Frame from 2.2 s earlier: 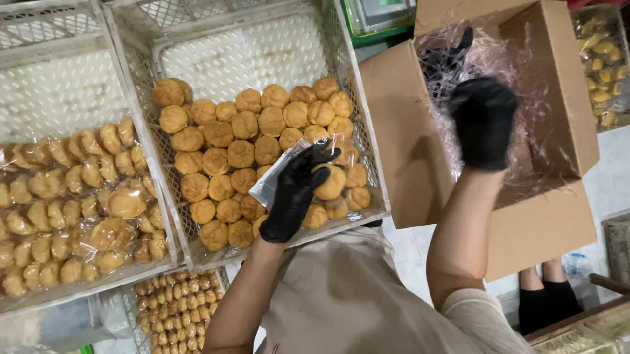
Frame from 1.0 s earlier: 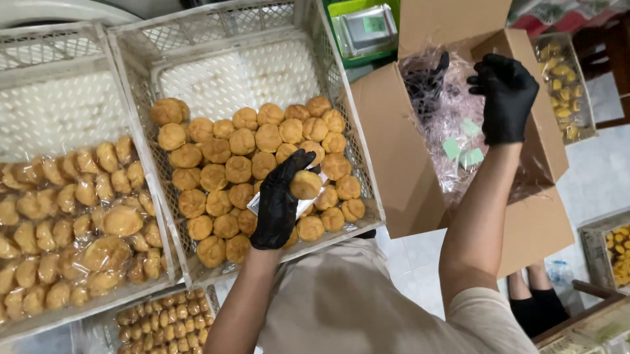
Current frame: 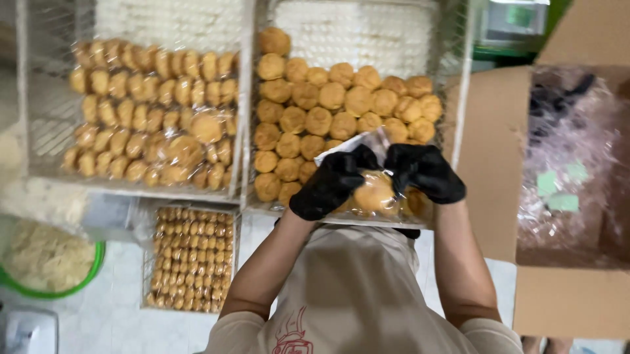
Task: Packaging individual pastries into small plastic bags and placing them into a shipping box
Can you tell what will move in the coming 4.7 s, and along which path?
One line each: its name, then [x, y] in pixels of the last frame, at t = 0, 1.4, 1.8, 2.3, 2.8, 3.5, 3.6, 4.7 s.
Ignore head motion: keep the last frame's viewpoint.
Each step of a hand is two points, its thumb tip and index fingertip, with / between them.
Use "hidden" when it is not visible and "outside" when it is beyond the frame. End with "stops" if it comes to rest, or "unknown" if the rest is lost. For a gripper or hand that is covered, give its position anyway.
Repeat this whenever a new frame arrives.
round golden pastry in clear bag: [374, 193] [212, 156] stops
round golden pastry: hidden [381, 125] [371, 158] [379, 154] [371, 157] [387, 155] [384, 153] [389, 183]
small clear plastic bag: hidden [365, 163] [358, 165] [357, 159] [353, 161] [381, 147] [378, 146] [399, 176]
left hand: [370, 180]/[366, 149] [356, 133]/[356, 120] [359, 137]/[355, 128] [352, 134]/[340, 127] [344, 121]/[343, 118] [380, 159]/[379, 141] [376, 161]/[388, 133] [409, 163]/[410, 148]
right hand: [388, 165]/[377, 152] [381, 128]/[387, 101] [367, 159]/[372, 136] [372, 151]/[382, 131] [369, 157]/[376, 137] [403, 135]/[413, 136] [403, 144]/[406, 134] [423, 156]/[434, 157]

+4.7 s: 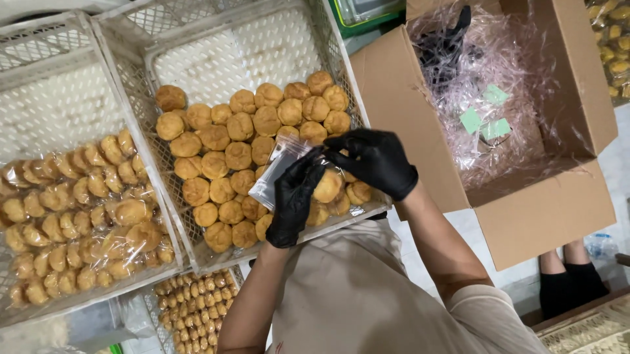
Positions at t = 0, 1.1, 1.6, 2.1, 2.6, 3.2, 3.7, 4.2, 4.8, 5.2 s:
round golden pastry: [327, 185] [314, 173] [306, 179] [218, 219] [130, 215] stops
round golden pastry: [170, 126] [170, 126] [170, 126] [170, 126] [169, 132] [295, 146] [302, 169] [292, 175] [289, 166] [296, 189]
small clear plastic bag: [327, 178] [312, 169] [302, 175] [216, 220] [130, 215] stops
small clear plastic bag: hidden hidden hidden [280, 192] [280, 192] [280, 192] [283, 182] [271, 190] [281, 168] [295, 185]
left hand: [323, 166]/[319, 151] [293, 174]/[298, 141] [292, 183]/[287, 165] [210, 225]/[172, 201] [207, 228]/[65, 268] [280, 156]/[270, 144] [270, 166]/[270, 163] [239, 172]/[235, 164] [295, 181]/[280, 163] [313, 190]/[299, 169]
right hand: [328, 157]/[340, 152] [428, 87]/[415, 110] [306, 169]/[302, 152] [247, 176]/[244, 172] [165, 150]/[160, 123] [283, 155]/[283, 129] [293, 177]/[289, 152] [283, 181]/[278, 156] [298, 155]/[293, 142] [308, 179]/[305, 178]

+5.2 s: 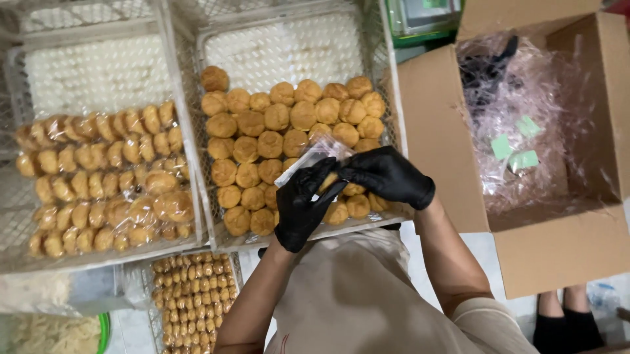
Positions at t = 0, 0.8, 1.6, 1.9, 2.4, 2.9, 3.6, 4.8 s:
round golden pastry: [331, 181] [361, 191] [357, 185] [345, 180] [336, 175] [314, 205] [153, 192] [153, 192]
round golden-brown pastry: [214, 79] [214, 79] [214, 79] [214, 79] [214, 79] [214, 79] [207, 83] [364, 150]
small clear plastic bag: [330, 177] [359, 185] [356, 179] [346, 173] [336, 170] [314, 203] [153, 192] [153, 192]
small clear plastic bag: hidden hidden hidden hidden hidden hidden [282, 203] [315, 167]
left hand: [343, 186]/[333, 164] [366, 178]/[362, 152] [358, 169]/[363, 154] [343, 161]/[343, 142] [334, 163]/[336, 150] [304, 205]/[289, 195] [221, 200]/[93, 231] [305, 169]/[307, 156]
right hand: [342, 174]/[339, 173] [440, 114]/[460, 116] [503, 62]/[496, 61] [536, 68]/[509, 103] [347, 169]/[347, 140] [323, 178]/[315, 170] [196, 90]/[204, 72] [356, 140]/[361, 123]

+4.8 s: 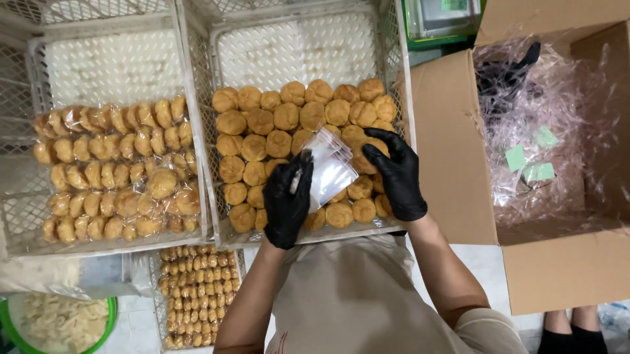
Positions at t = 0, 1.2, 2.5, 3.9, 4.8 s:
round golden-brown pastry: [371, 155] [381, 192] [374, 192] [374, 199] [354, 188]
small clear plastic bag: [321, 169] [376, 193] [373, 191] [374, 190] [355, 182]
left hand: [311, 171]/[313, 158] [376, 209]/[375, 179] [378, 198]/[370, 173] [386, 195]/[379, 167] [353, 175]/[353, 154]
right hand: [364, 146]/[370, 128] [382, 197]/[384, 183] [399, 175]/[383, 183] [379, 177]/[391, 163] [551, 102]/[573, 76]

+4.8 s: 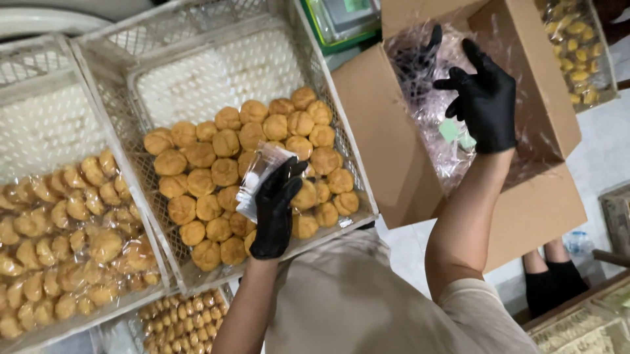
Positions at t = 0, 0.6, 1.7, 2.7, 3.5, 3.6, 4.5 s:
round golden-brown pastry: [303, 194] [299, 191] hidden [65, 255] stops
round golden pastry: [303, 98] [303, 98] [300, 101] [295, 179] [325, 166] [321, 175] [339, 191]
small clear plastic bag: [302, 188] [298, 186] hidden [65, 255] stops
small clear plastic bag: [260, 180] [260, 180] [260, 180] [271, 193] [313, 175] [316, 177] [341, 191]
left hand: [299, 181]/[294, 161] [286, 185]/[292, 170] [146, 211]/[16, 248] [250, 174]/[247, 166] [301, 185]/[299, 175] [309, 190]/[310, 175] [350, 207]/[334, 181]
right hand: [452, 70]/[464, 42] [309, 189]/[311, 165] [284, 107]/[279, 99] [291, 193]/[282, 163] [321, 163]/[337, 148] [323, 163]/[331, 156] [355, 190]/[355, 181]

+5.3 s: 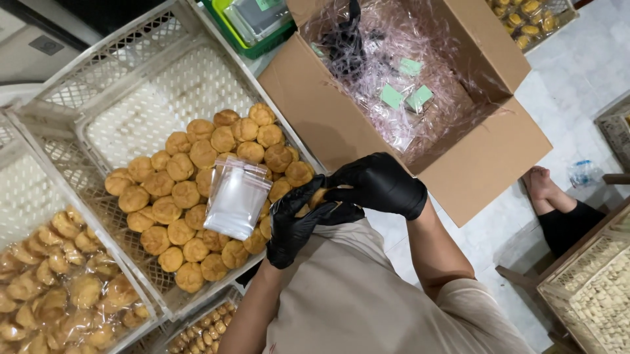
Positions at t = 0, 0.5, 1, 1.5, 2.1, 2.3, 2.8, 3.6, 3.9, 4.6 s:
round golden pastry: [319, 198] [305, 194] [312, 188] [297, 180] [279, 182] [271, 186] [181, 234] [57, 316] stops
round golden-brown pastry: [226, 119] [226, 119] [226, 119] [226, 119] [226, 119] [226, 119] [226, 119] [223, 119] [210, 143] [240, 154]
small clear plastic bag: [318, 198] [305, 188] [312, 182] [296, 176] [274, 178] [267, 185] [179, 235] [57, 316] stops
left hand: [330, 204]/[322, 180] [304, 161]/[298, 151] [307, 174]/[301, 146] [281, 168]/[276, 142] [252, 178]/[252, 168] [239, 189]/[241, 177] [177, 228]/[175, 220] [217, 180]/[191, 184] [227, 177]/[215, 172] [209, 189]/[200, 186]
right hand: [325, 213]/[329, 198] [305, 161]/[311, 150] [314, 127]/[315, 117] [455, 41]/[453, 29] [274, 177]/[276, 153] [260, 176]/[248, 154] [217, 201]/[210, 201] [215, 134]/[220, 109] [188, 136]/[189, 119] [238, 155]/[234, 133]

